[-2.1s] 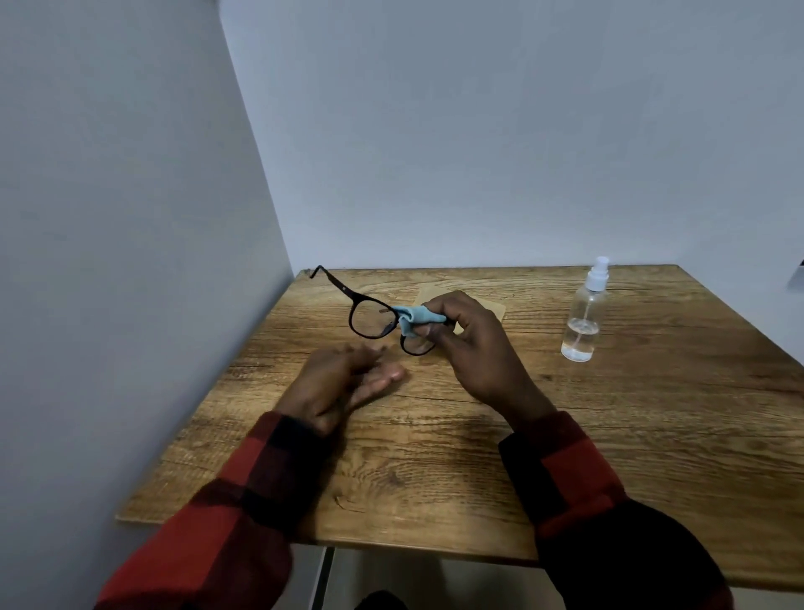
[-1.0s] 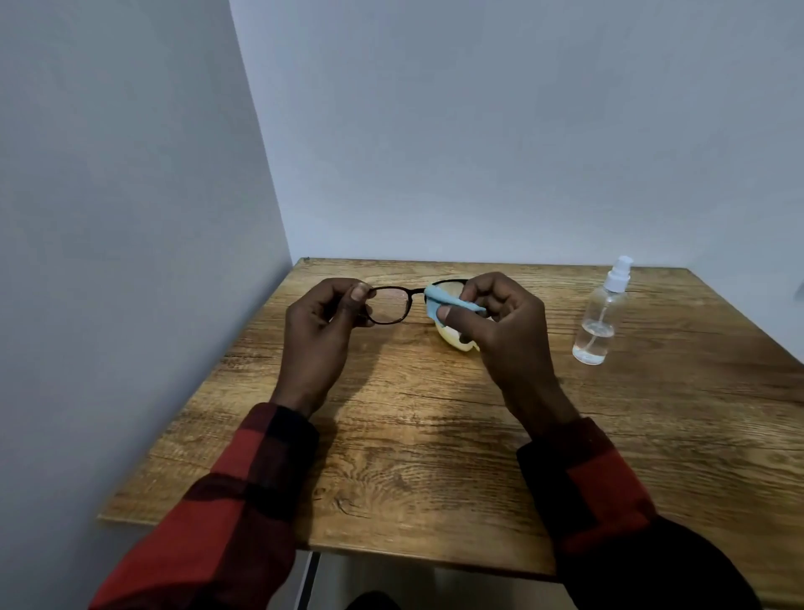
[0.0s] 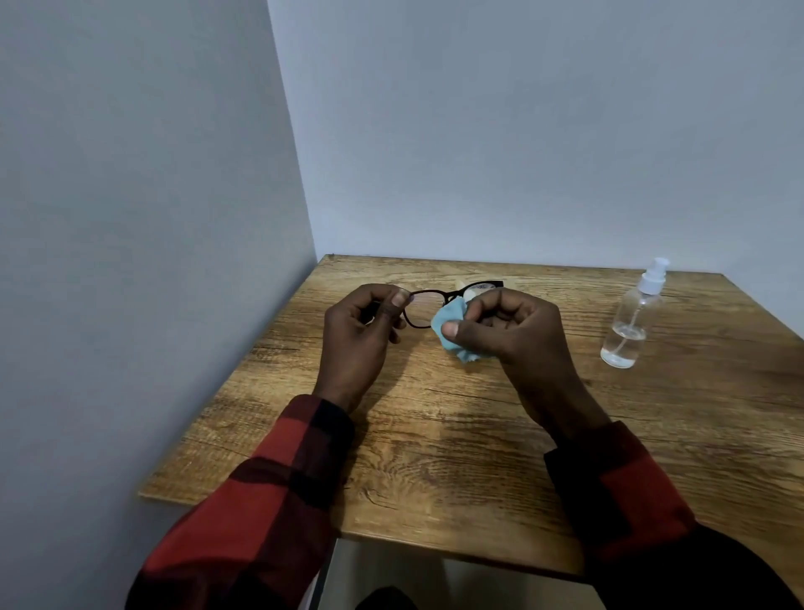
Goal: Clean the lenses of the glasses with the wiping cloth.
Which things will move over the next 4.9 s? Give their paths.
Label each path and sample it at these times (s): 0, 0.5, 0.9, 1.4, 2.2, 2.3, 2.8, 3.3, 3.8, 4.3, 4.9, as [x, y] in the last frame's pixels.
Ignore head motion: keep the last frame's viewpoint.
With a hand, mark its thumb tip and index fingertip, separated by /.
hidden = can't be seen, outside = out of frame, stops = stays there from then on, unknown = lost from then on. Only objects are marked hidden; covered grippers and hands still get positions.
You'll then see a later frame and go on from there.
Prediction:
black-framed glasses: [447, 301] [460, 304] [452, 297] [455, 294] [469, 298] [469, 293] [425, 310] [450, 298] stops
light blue wiping cloth: [452, 327] [432, 317] [422, 305] [435, 299] [422, 300] [417, 301] [442, 300] [411, 313] [473, 286] [409, 316] [495, 282]
right hand: [449, 331]/[467, 328] [435, 326]/[449, 290] [440, 307]/[442, 295] [464, 311]/[452, 292] [439, 312]/[428, 287] [431, 312]/[422, 289] [454, 302]/[445, 291] [429, 326]/[418, 315] [493, 292]/[487, 277] [422, 323]/[413, 315] [510, 282]/[505, 274]

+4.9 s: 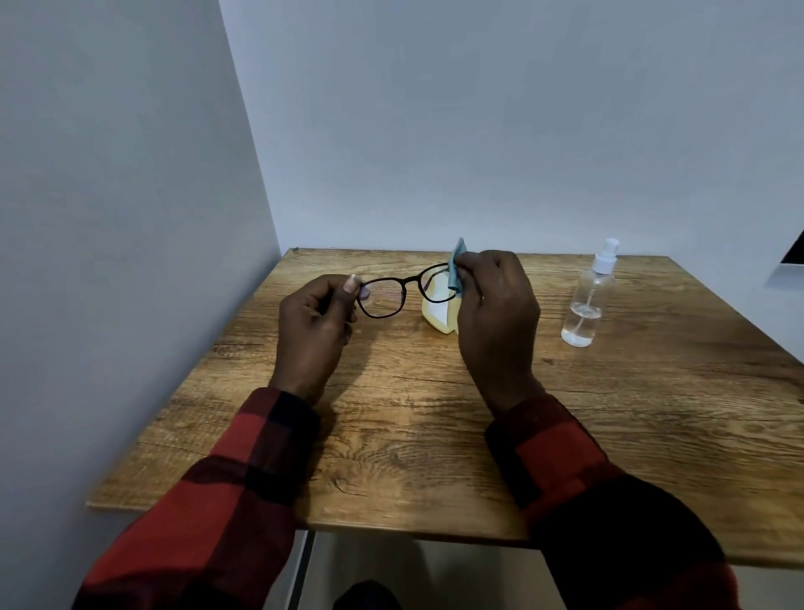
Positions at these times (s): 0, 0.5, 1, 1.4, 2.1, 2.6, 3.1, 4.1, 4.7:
black-framed glasses: [412, 285] [406, 284] [414, 289] [390, 304] [403, 281] [397, 280] [389, 280] [393, 280] [370, 284]
light blue wiping cloth: [456, 267] [423, 285] [450, 265] [405, 287] [461, 274] [441, 279] [431, 279] [449, 274] [431, 274]
left hand: [349, 278]/[366, 296] [345, 275]/[362, 295] [353, 282]/[370, 298] [354, 282]/[368, 295] [338, 275]/[357, 289] [332, 273]/[349, 290] [328, 272]/[347, 283] [332, 272]/[352, 286] [310, 269]/[327, 281]
right hand: [470, 266]/[466, 259] [433, 296]/[425, 283] [461, 274]/[454, 263] [428, 302]/[411, 281] [480, 261]/[472, 256] [452, 276]/[457, 266] [435, 280]/[452, 279] [451, 275]/[458, 252] [448, 282]/[428, 261]

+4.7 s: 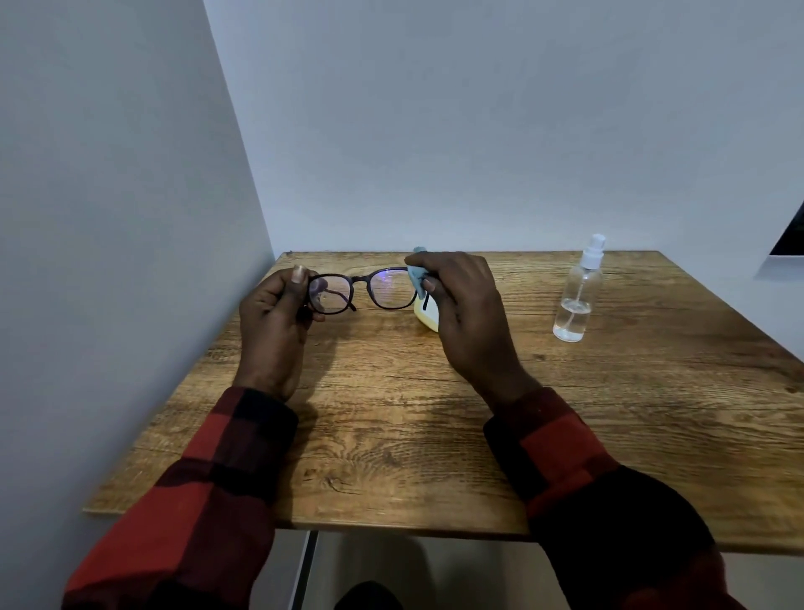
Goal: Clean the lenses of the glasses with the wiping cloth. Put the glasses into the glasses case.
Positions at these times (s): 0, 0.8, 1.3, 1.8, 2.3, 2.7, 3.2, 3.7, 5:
black-framed glasses: [361, 285] [332, 263] [349, 270] [358, 276] [368, 278] [378, 279] [385, 289] [391, 296] [381, 296]
light blue wiping cloth: [418, 273] [456, 277] [492, 300] [529, 337] [537, 354] [564, 359] stops
left hand: [301, 272]/[318, 283] [283, 266]/[297, 273] [289, 271]/[305, 283] [297, 270]/[320, 279] [303, 271]/[324, 283] [313, 276]/[330, 280] [325, 281]/[337, 281] [348, 302]/[343, 285] [341, 298]/[337, 286]
right hand: [437, 281]/[417, 261] [468, 279]/[455, 273] [499, 300]/[499, 295] [531, 330]/[535, 317] [548, 328]/[547, 333] [445, 283]/[449, 263] [431, 283]/[430, 270] [436, 286]/[435, 278] [431, 289]/[428, 274]

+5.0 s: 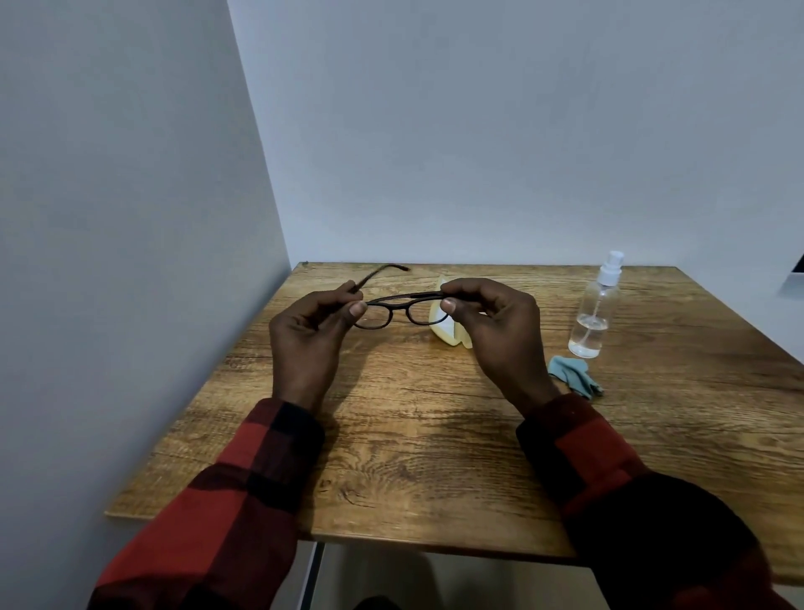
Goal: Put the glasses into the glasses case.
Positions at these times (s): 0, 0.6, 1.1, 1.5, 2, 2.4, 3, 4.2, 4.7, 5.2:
black-framed glasses: [398, 308] [406, 308] [473, 271] [471, 271] [467, 290] [458, 298] [453, 315] [455, 320] stops
translucent yellow glasses case: [451, 323] [451, 323] [451, 323] [471, 318] [474, 302] [462, 311] stops
left hand: [359, 309]/[356, 298] [368, 298]/[368, 294] [402, 272]/[404, 283] [443, 292]/[432, 283] [451, 315]/[442, 319] [435, 331]/[431, 331] [432, 350]/[421, 342] stops
right hand: [448, 302]/[445, 288] [453, 314]/[453, 300] [508, 292]/[514, 283] [502, 289]/[510, 281] [497, 298]/[502, 297] [491, 301]/[493, 300] [498, 303]/[503, 302] [494, 306]/[502, 302] [485, 313]/[491, 318] [485, 319]/[488, 322]

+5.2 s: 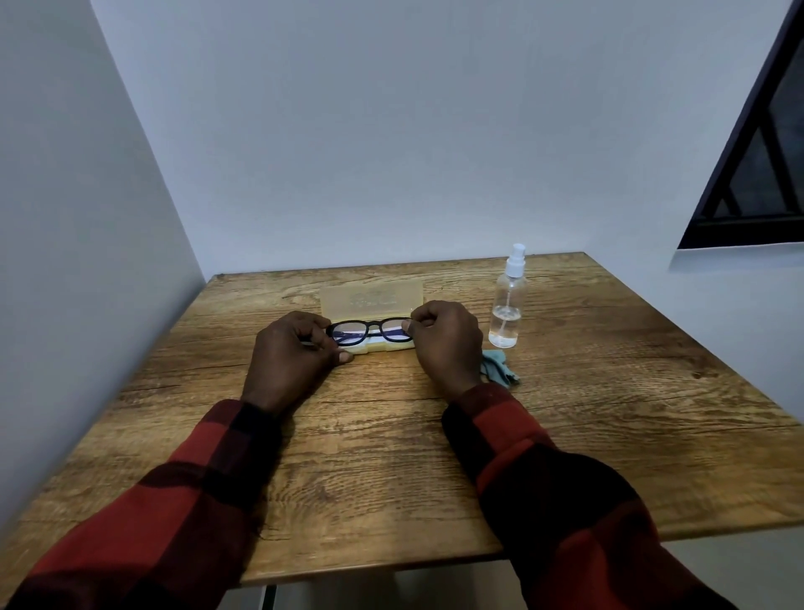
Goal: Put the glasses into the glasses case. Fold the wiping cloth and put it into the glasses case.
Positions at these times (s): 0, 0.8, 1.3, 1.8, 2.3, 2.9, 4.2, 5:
light blue wiping cloth: [499, 369] [499, 369] [499, 369] [499, 369] [499, 369] [499, 369] [383, 329] [365, 325]
translucent yellow glasses case: [372, 319] [368, 321] [367, 319] [368, 321] [366, 320] [367, 321] [344, 307] [344, 307]
left hand: [349, 359]/[340, 355] [348, 338]/[343, 331] [349, 335]/[343, 325] [341, 332]/[337, 328] [345, 328]/[340, 327] [347, 327]/[335, 308] [370, 326]/[371, 309] [342, 303]/[341, 314]
right hand: [406, 320]/[410, 323] [409, 320]/[411, 325] [420, 310]/[414, 307] [418, 330]/[413, 318] [424, 314]/[415, 308] [425, 309]/[424, 300] [383, 309]/[381, 304] [393, 302]/[385, 311]

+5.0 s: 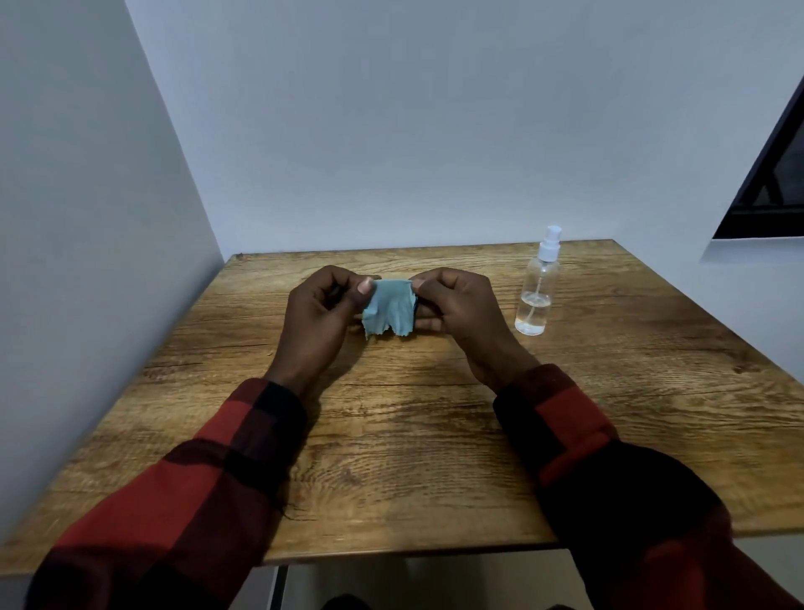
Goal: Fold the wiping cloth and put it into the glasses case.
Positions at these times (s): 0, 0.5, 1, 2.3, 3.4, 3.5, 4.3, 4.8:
light blue wiping cloth: [389, 307] [386, 313] [392, 310] [374, 313] [375, 318] [375, 316] [378, 307] [413, 274]
left hand: [368, 284]/[366, 295] [372, 288]/[361, 278] [374, 309]/[358, 288] [357, 289]/[364, 293] [369, 291]/[367, 290] [369, 297]/[368, 295] [363, 292]/[360, 292] [368, 286]/[360, 276]
right hand: [419, 284]/[411, 294] [397, 310]/[407, 282] [411, 303]/[422, 277] [385, 322]/[375, 265] [381, 321]/[385, 303] [382, 321]/[386, 305] [392, 297]/[393, 299] [421, 277]/[428, 260]

